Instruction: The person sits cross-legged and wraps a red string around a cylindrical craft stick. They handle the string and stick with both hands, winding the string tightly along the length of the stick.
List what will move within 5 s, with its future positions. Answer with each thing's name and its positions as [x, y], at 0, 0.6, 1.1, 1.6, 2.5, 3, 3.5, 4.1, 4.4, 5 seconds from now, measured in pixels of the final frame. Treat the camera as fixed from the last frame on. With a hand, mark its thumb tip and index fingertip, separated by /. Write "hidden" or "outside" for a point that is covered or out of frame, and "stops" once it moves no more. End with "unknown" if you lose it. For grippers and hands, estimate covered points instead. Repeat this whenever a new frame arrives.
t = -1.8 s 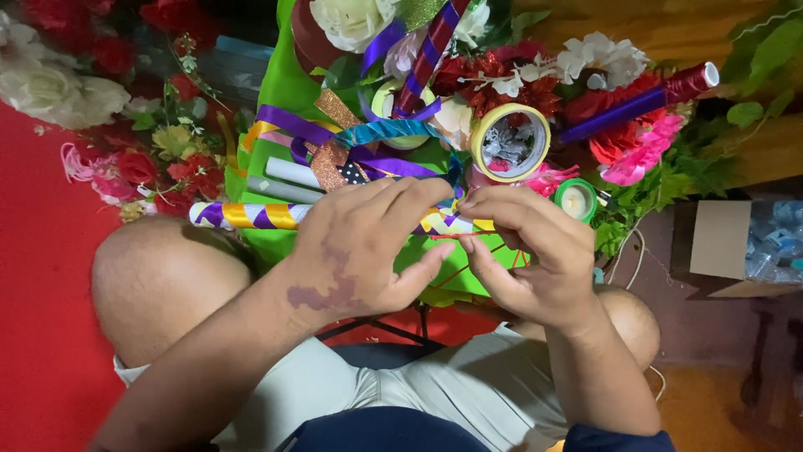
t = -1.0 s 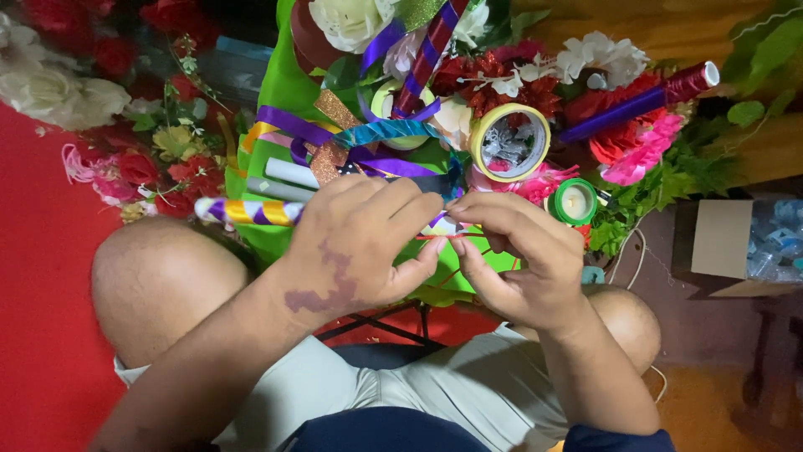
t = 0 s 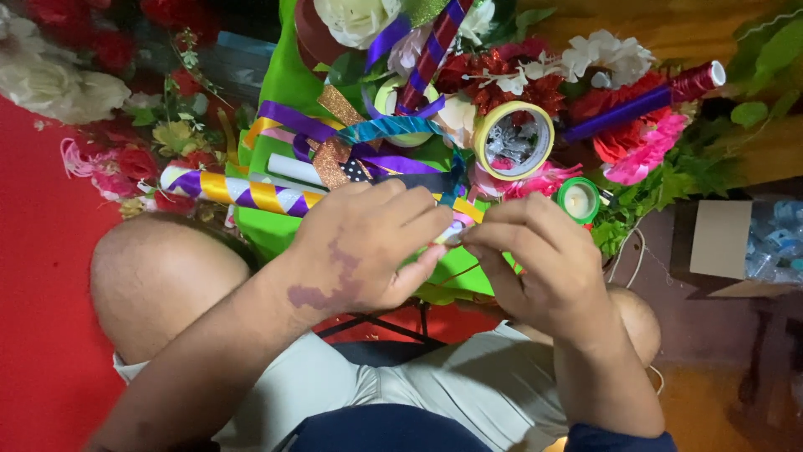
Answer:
purple, yellow and white ribbon-wrapped stick: [279, 198] [285, 198] [275, 205] [287, 211] [300, 203] [286, 213] [287, 219] [300, 218] [288, 222] [285, 229]
red string: [457, 242] [457, 231] [452, 216] [464, 226] [474, 259] [454, 211] [460, 223] [477, 261] [459, 217] [462, 229]
left hand: [442, 248]/[438, 226] [448, 240]/[444, 220] [442, 223]/[434, 205] [436, 239]/[443, 227] [463, 273]/[462, 246] [448, 232]/[442, 197] [420, 234]/[443, 214] [462, 270]/[472, 243] [448, 240]/[455, 202] [446, 239]/[452, 216]
right hand: [472, 240]/[470, 234] [451, 231]/[457, 238] [457, 247]/[459, 242] [468, 235]/[474, 233] [480, 236]/[479, 236] [446, 244]/[452, 242] [470, 234]/[475, 241] [477, 238]/[472, 241] [450, 238]/[460, 248] [473, 232]/[479, 232]

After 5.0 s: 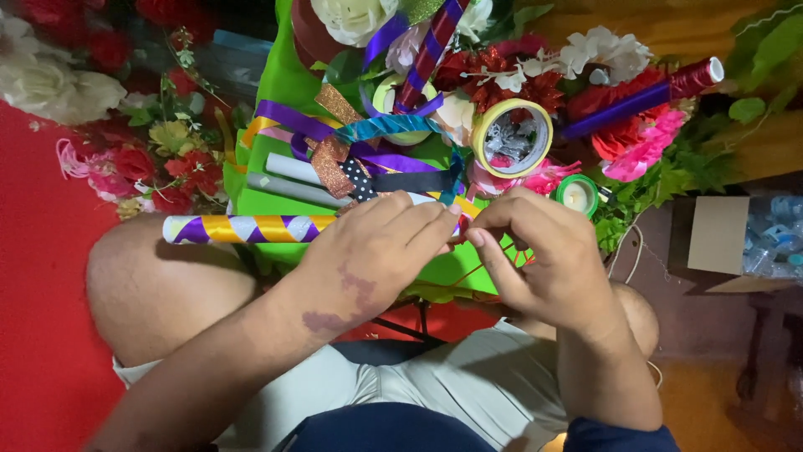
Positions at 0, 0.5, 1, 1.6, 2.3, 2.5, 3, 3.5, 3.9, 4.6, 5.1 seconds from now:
purple, yellow and white ribbon-wrapped stick: [284, 229] [298, 224] [282, 223] [288, 228] [296, 245] [284, 253] [391, 235] [389, 236] [383, 235] [388, 235] [384, 241]
red string: [462, 227] [478, 260] [452, 212] [464, 232] [463, 234] [453, 218] [456, 217] [457, 216] [452, 213] [453, 219] [456, 222]
left hand: [445, 237]/[451, 214] [466, 265]/[487, 227] [445, 236]/[442, 202] [448, 240]/[448, 226] [458, 260]/[451, 225] [450, 246]/[442, 208] [453, 234]/[443, 222] [454, 234]/[444, 222] [450, 232]/[440, 210] [450, 234]/[447, 220] [453, 238]/[456, 213]
right hand: [472, 230]/[478, 230] [480, 224]/[474, 228] [448, 246]/[450, 241] [474, 237]/[478, 237] [488, 206]/[469, 190] [492, 229]/[490, 209] [462, 235]/[481, 219] [466, 235]/[479, 219] [461, 232]/[473, 219] [461, 238]/[479, 222] [463, 239]/[478, 226]

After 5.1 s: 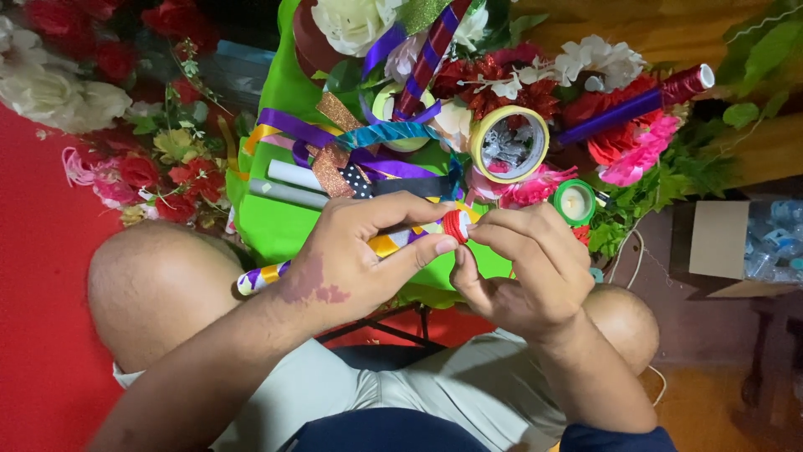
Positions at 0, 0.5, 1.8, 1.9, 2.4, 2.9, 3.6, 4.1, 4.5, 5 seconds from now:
purple, yellow and white ribbon-wrapped stick: [383, 245] [283, 241] [279, 238] [277, 239] [278, 235] [296, 225] [287, 232] [281, 237] [269, 246] [385, 231]
red string: [453, 226] [457, 220] [460, 223] [462, 224] [461, 225] [469, 260] [451, 228] [448, 222] [435, 199] [449, 227]
left hand: [450, 242]/[453, 218] [443, 229]/[452, 205] [437, 228]/[446, 216] [438, 228]/[450, 216] [440, 227]/[451, 215] [458, 279]/[451, 248] [448, 257]/[442, 217] [444, 251]/[438, 208] [430, 228]/[412, 208] [440, 230]/[429, 231]
right hand: [460, 242]/[475, 230] [455, 232]/[465, 228] [466, 233]/[469, 231] [473, 230]/[474, 235] [471, 226]/[473, 234] [480, 261]/[471, 239] [462, 262]/[453, 199] [451, 226]/[450, 226] [443, 240]/[442, 232] [454, 244]/[454, 241]

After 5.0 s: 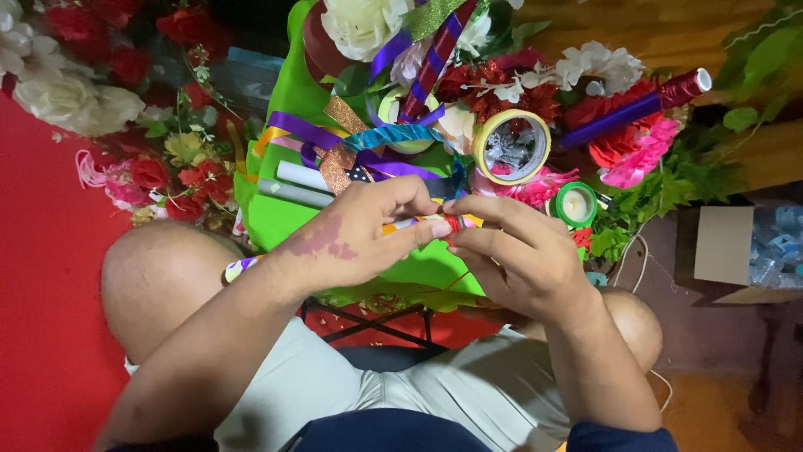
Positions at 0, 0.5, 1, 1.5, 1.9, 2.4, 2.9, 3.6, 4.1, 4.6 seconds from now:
purple, yellow and white ribbon-wrapped stick: [389, 229] [275, 231] [303, 195] [294, 180] [299, 186] [283, 180] [290, 184] [282, 180] [292, 175] [288, 184]
red string: [452, 225] [466, 216] [492, 213] [469, 221] [473, 250] [467, 202] [470, 222] [463, 195] [468, 199] [464, 203]
left hand: [443, 227]/[432, 229] [447, 225]/[445, 194] [453, 224]/[473, 202] [415, 223]/[439, 209] [427, 243]/[449, 231] [433, 210]/[446, 183] [424, 220]/[448, 206] [432, 202]/[442, 180] [422, 201]/[452, 185] [425, 212]/[443, 194]
right hand: [456, 240]/[457, 238] [471, 234]/[471, 229] [489, 228]/[499, 229] [481, 225]/[475, 227] [490, 223]/[484, 220] [454, 228]/[461, 236] [488, 220]/[483, 220] [450, 227]/[453, 232] [453, 241]/[456, 239] [473, 233]/[473, 236]

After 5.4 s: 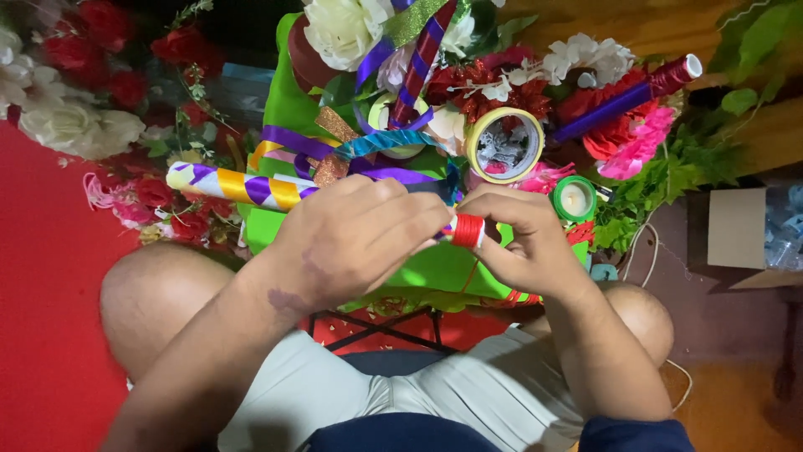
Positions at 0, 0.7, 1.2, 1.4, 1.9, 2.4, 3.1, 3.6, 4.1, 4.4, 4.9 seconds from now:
purple, yellow and white ribbon-wrapped stick: [279, 193] [273, 204] [282, 203] [288, 199] [280, 196] [279, 196] [286, 201] [284, 201] [272, 206] [292, 207] [285, 203]
red string: [468, 231] [450, 190] [455, 216] [461, 236] [464, 226] [463, 218] [458, 234] [467, 237] [449, 202] [460, 232] [468, 239]
left hand: [438, 230]/[447, 214] [420, 204]/[424, 182] [422, 225]/[432, 214] [421, 233]/[437, 229] [435, 233]/[446, 214] [433, 229]/[443, 203] [411, 234]/[430, 228] [438, 245]/[446, 226] [425, 214]/[417, 202] [439, 234]/[429, 231] [437, 245]/[438, 233]
right hand: [458, 225]/[455, 225] [447, 232]/[445, 227] [469, 221]/[467, 222] [468, 216]/[469, 218] [450, 232]/[446, 232] [443, 232]/[440, 234] [468, 224]/[469, 222] [455, 231]/[450, 229] [445, 240]/[449, 238] [470, 224]/[470, 224] [446, 236]/[443, 234]

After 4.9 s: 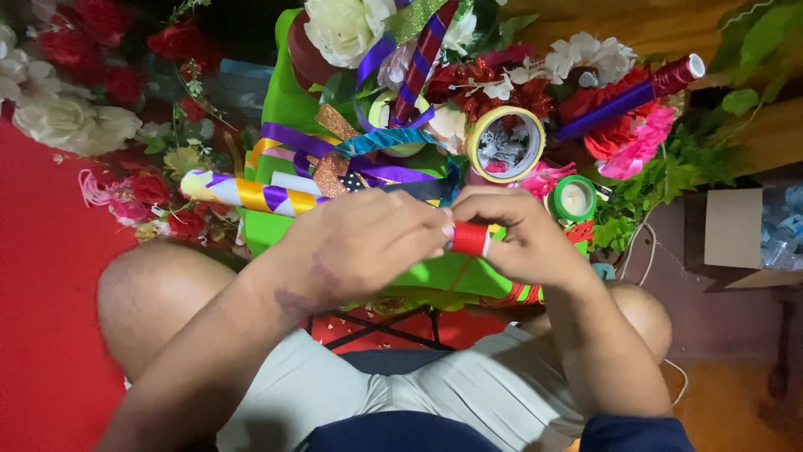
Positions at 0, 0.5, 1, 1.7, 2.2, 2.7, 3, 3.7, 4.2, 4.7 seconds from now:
purple, yellow and white ribbon-wrapped stick: [286, 201] [277, 202] [300, 203] [270, 197] [292, 203] [295, 201] [290, 200] [286, 199] [277, 200] [301, 206]
red string: [469, 239] [447, 207] [468, 253] [442, 195] [453, 232] [468, 249] [468, 246] [468, 240] [442, 199] [460, 238]
left hand: [438, 244]/[440, 232] [409, 215]/[417, 211] [439, 242]/[443, 247] [413, 208]/[414, 192] [429, 227]/[419, 233] [435, 237]/[440, 242] [437, 245]/[441, 236] [426, 235]/[440, 233] [405, 212]/[405, 209] [441, 244]/[436, 230]
right hand: [448, 235]/[444, 233] [447, 236]/[450, 238] [465, 223]/[465, 228] [429, 239]/[429, 237] [458, 222]/[458, 220] [460, 221]/[460, 228] [453, 221]/[449, 224] [446, 222]/[444, 225] [437, 236]/[437, 236] [460, 218]/[455, 222]

